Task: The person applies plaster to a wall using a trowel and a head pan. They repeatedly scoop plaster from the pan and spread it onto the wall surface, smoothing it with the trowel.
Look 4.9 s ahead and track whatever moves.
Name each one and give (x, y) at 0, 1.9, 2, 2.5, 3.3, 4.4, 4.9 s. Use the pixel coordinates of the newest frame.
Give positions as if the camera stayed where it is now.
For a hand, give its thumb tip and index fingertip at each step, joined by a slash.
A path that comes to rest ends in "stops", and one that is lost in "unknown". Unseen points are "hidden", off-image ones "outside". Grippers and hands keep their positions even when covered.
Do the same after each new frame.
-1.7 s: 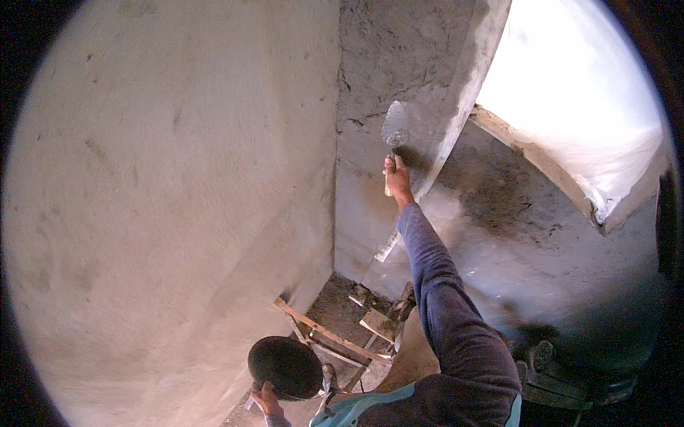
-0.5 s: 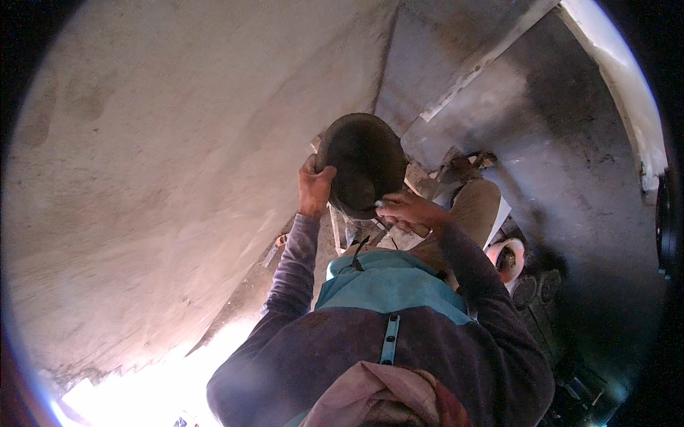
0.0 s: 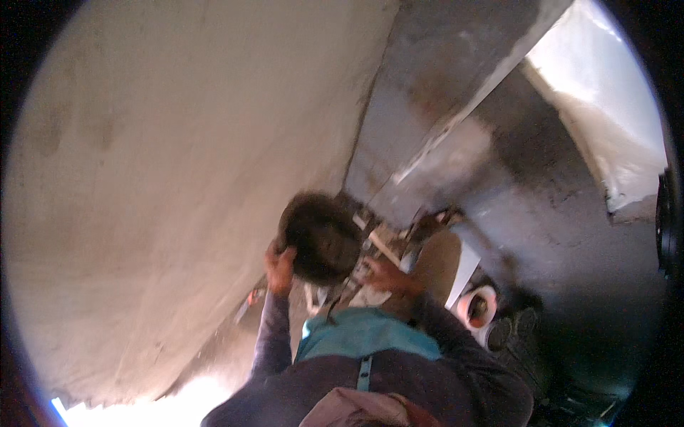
round black plaster bucket: (320, 239) (282, 290) (283, 293) (284, 281) (283, 285) (292, 277) (318, 238)
pointed metal trowel: (338, 251) (417, 60) (436, 70) (464, 45) (405, 47) (434, 7) (329, 244)
left hand: (292, 249)/(293, 238) (268, 309)/(264, 304) (269, 311)/(265, 307) (268, 303)/(265, 298) (268, 306)/(265, 302) (278, 296)/(274, 290) (298, 242)/(297, 232)
right hand: (362, 278)/(360, 262) (420, 86)/(426, 85) (430, 94)/(437, 93) (466, 73)/(474, 69) (400, 70)/(408, 67) (441, 36)/(444, 32) (339, 258)/(341, 249)

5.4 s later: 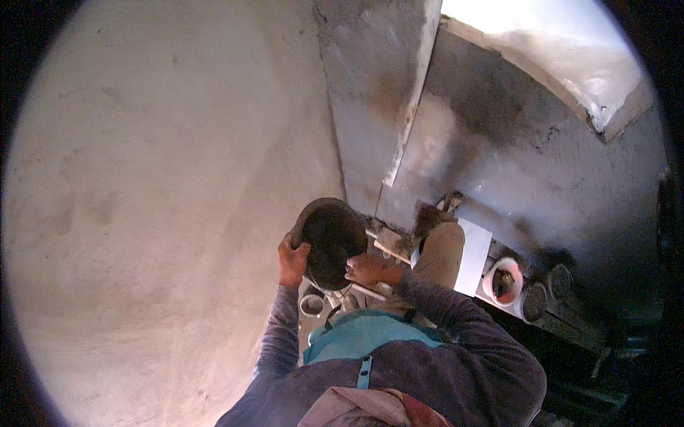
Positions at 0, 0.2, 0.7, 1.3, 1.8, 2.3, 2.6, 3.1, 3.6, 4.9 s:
round black plaster bucket: (329, 243) (334, 247) (367, 204) (438, 142) (427, 141) (408, 143) (387, 140) (335, 161) (308, 225) (304, 199)
pointed metal trowel: (338, 262) (338, 264) (380, 208) (464, 159) (456, 151) (438, 144) (419, 156) (386, 115) (388, 35) (357, 62)
left hand: (307, 244)/(305, 231) (309, 247)/(307, 241) (347, 192)/(344, 197) (426, 150)/(418, 156) (424, 149)/(415, 159) (393, 156)/(382, 165) (373, 156)/(360, 158) (319, 181)/(312, 176) (292, 251)/(286, 247) (282, 225)/(280, 220)
right hand: (345, 276)/(354, 270) (349, 275)/(358, 277) (391, 218)/(394, 217) (480, 170)/(475, 166) (478, 161)/(481, 160) (455, 157)/(447, 147) (449, 164)/(439, 149) (437, 92)/(438, 109) (413, 56)/(419, 59) (378, 85)/(383, 75)

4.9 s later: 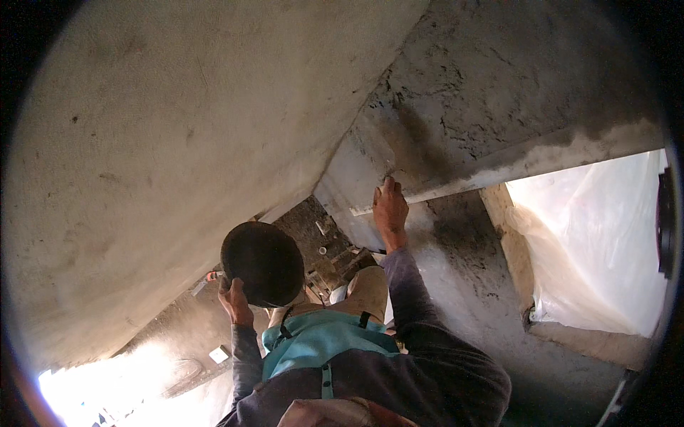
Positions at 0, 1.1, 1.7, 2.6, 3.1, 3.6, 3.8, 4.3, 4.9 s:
round black plaster bucket: (262, 264) (287, 245) (279, 244) (240, 281) (241, 274) (241, 275) (237, 278) (236, 284) (246, 262)
pointed metal trowel: (377, 149) (305, 259) (299, 253) (371, 140) (405, 107) (393, 108) (380, 119) (379, 134) (456, 135)
left hand: (239, 280)/(238, 272) (262, 252)/(255, 257) (249, 258)/(247, 247) (220, 300)/(219, 294) (220, 295)/(218, 284) (220, 292)/(219, 289) (217, 297)/(217, 298) (215, 304)/(215, 304) (219, 278)/(220, 277)
right hand: (378, 188)/(390, 179) (313, 277)/(311, 267) (333, 289)/(330, 273) (378, 175)/(386, 162) (403, 139)/(414, 132) (378, 133)/(383, 135) (366, 141)/(370, 141) (376, 162)/(383, 157) (439, 172)/(453, 168)

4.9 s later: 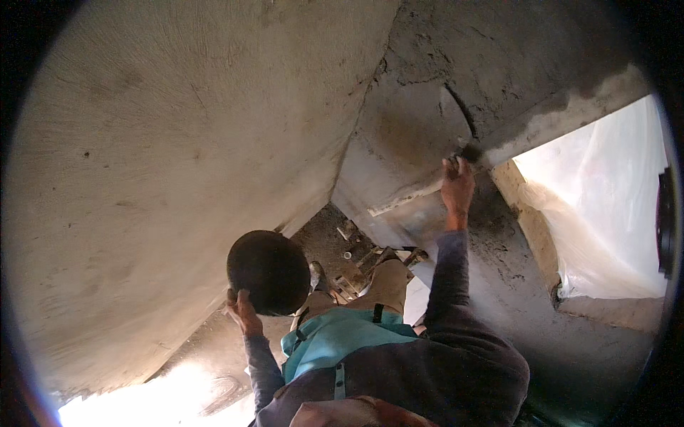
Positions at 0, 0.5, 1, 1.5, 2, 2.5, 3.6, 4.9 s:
round black plaster bucket: (268, 272) (308, 242) (332, 238) (323, 231) (302, 247) (297, 256) (307, 250) (311, 225)
pointed metal trowel: (455, 120) (333, 247) (343, 246) (337, 244) (359, 254) (484, 150) (409, 179) (349, 247)
left hand: (243, 291)/(244, 289) (282, 247)/(278, 250) (305, 234)/(302, 220) (285, 238)/(277, 245) (272, 253)/(267, 260) (268, 264)/(265, 271) (279, 252)/(274, 259) (277, 235)/(269, 242)
right hand: (445, 159)/(459, 153) (338, 265)/(342, 255) (336, 271)/(346, 266) (355, 282)/(355, 280) (414, 289)/(398, 274) (485, 216)/(493, 204) (438, 239)/(440, 230) (396, 287)/(384, 277)

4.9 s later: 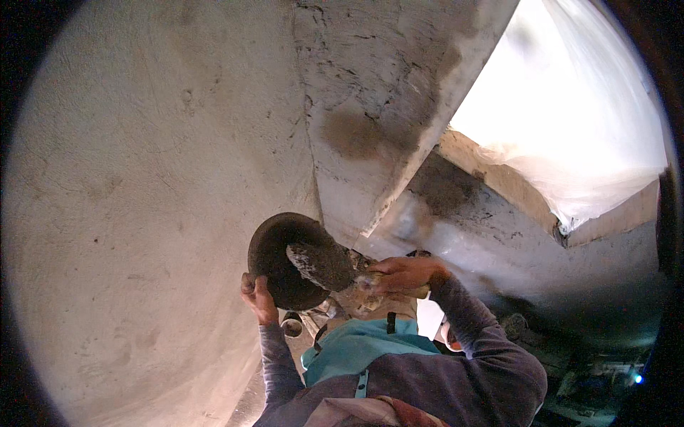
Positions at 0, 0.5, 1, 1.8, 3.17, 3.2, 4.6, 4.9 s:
round black plaster bucket: (291, 260) (280, 294) (279, 295) (310, 259) (297, 249) (297, 250) (270, 296) (273, 310)
pointed metal trowel: (326, 267) (401, 93) (404, 111) (322, 248) (305, 274) (304, 275) (318, 82) (344, 103)
left hand: (264, 278)/(259, 285) (257, 310)/(254, 316) (257, 311)/(256, 316) (281, 266)/(277, 257) (268, 264)/(264, 275) (267, 265)/(263, 276) (254, 320)/(255, 325) (255, 328)/(256, 330)
right hand: (379, 288)/(369, 283) (463, 152)/(448, 151) (414, 154)/(423, 142) (333, 273)/(334, 266) (340, 287)/(339, 289) (341, 289)/(341, 290) (369, 77)/(360, 83) (363, 150)/(365, 151)

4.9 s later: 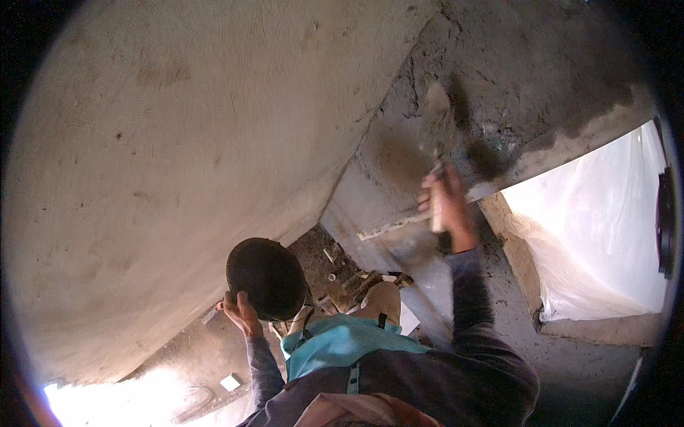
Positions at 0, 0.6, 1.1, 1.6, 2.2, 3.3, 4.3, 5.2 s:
round black plaster bucket: (266, 280) (257, 276) (263, 276) (259, 288) (266, 284) (309, 238) (313, 236) (267, 270)
pointed metal trowel: (436, 124) (414, 128) (451, 146) (384, 123) (411, 149) (322, 240) (325, 250) (385, 209)
left hand: (241, 291)/(241, 293) (233, 292)/(233, 298) (238, 293)/(237, 300) (234, 304)/(235, 308) (240, 297)/(238, 302) (288, 230)/(286, 218) (271, 238)/(262, 248) (236, 277)/(232, 287)
right hand: (432, 175)/(430, 176) (401, 161)/(410, 153) (426, 177)/(426, 174) (374, 148)/(376, 147) (403, 181)/(410, 177) (327, 258)/(332, 251) (344, 291)/(343, 283) (402, 247)/(397, 241)

